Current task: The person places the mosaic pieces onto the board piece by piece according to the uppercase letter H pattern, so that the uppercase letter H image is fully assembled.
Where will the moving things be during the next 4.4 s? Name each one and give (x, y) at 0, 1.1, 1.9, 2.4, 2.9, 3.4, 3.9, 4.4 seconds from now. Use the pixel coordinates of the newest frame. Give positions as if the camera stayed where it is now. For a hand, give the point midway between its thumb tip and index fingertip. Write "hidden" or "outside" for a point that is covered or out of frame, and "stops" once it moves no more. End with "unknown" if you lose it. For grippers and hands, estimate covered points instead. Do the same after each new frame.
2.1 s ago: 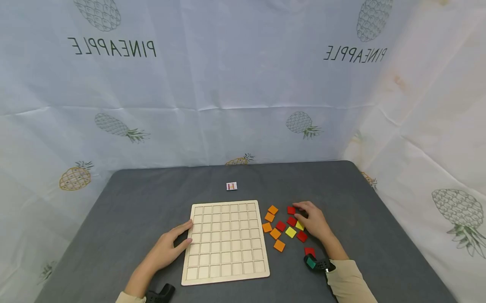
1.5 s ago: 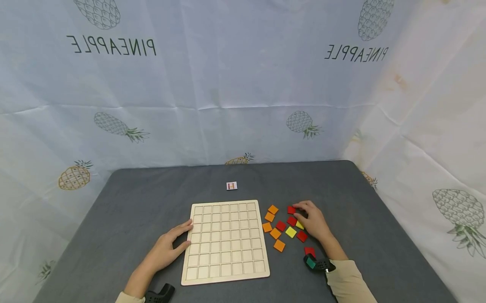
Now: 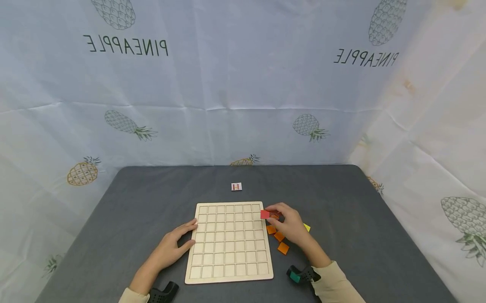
red square tile: (265, 215) (212, 215) stops
right hand: (266, 217) (211, 215) (210, 219) (213, 215) (235, 211) (278, 217) (299, 222) (297, 226)

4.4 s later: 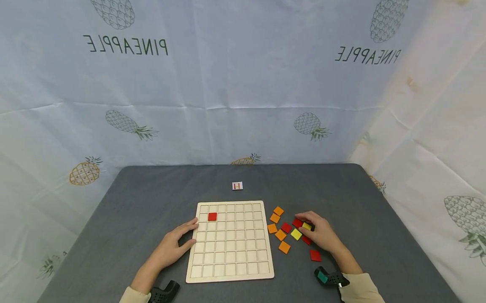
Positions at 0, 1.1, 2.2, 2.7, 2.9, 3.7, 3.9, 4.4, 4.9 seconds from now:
red square tile: (297, 223) (293, 220) (229, 222) (214, 225) stops
right hand: (298, 225) (293, 223) (227, 224) (211, 226) (210, 226) (211, 226) (221, 221) (259, 219) (284, 227)

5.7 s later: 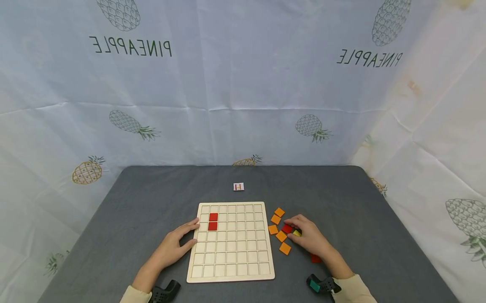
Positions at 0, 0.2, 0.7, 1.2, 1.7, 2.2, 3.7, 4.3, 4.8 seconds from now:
red square tile: (287, 229) (287, 228) (284, 226) (264, 227) (238, 228) (216, 234) (211, 236) stops
right hand: (286, 231) (286, 231) (282, 229) (262, 229) (237, 230) (213, 236) (232, 230) (290, 227) (309, 237)

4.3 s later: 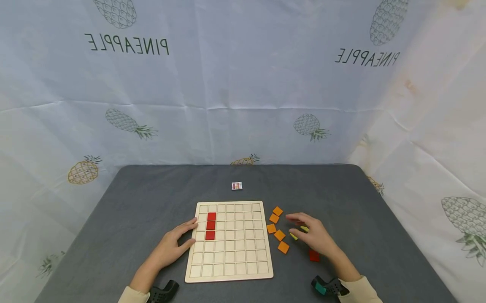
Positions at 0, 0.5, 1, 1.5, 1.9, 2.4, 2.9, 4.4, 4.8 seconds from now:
red square tile: (307, 239) (307, 239) (307, 239) (305, 237) (290, 238) (252, 240) (218, 243) (208, 246) (208, 246)
right hand: (288, 226) (308, 236) (307, 240) (304, 240) (289, 241) (250, 244) (214, 247) (266, 240) (300, 249)

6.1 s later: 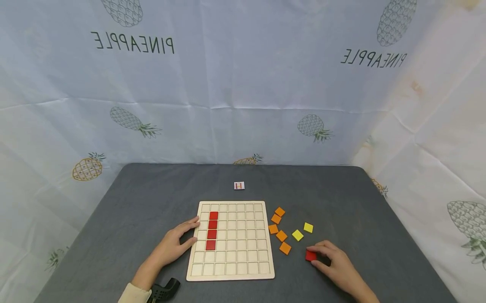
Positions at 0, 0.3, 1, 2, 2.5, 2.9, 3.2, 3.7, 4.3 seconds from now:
red square tile: (311, 255) (290, 252) (238, 251) (210, 257) stops
right hand: (309, 260) (289, 256) (234, 255) (205, 261) (205, 261) (205, 261) (209, 254) (242, 232) (291, 225)

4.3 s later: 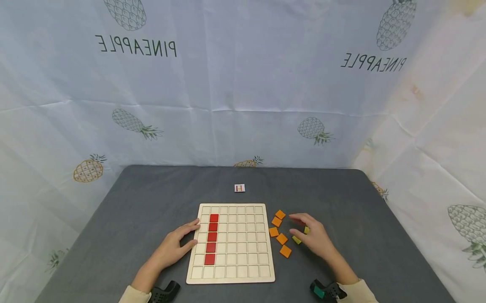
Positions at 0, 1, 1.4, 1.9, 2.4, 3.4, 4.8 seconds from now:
yellow square tile: (307, 230) (309, 230) (307, 230) (276, 232) (241, 232) (222, 236) (222, 237)
right hand: (291, 227) (311, 234) (307, 234) (276, 236) (239, 235) (220, 239) (247, 229)

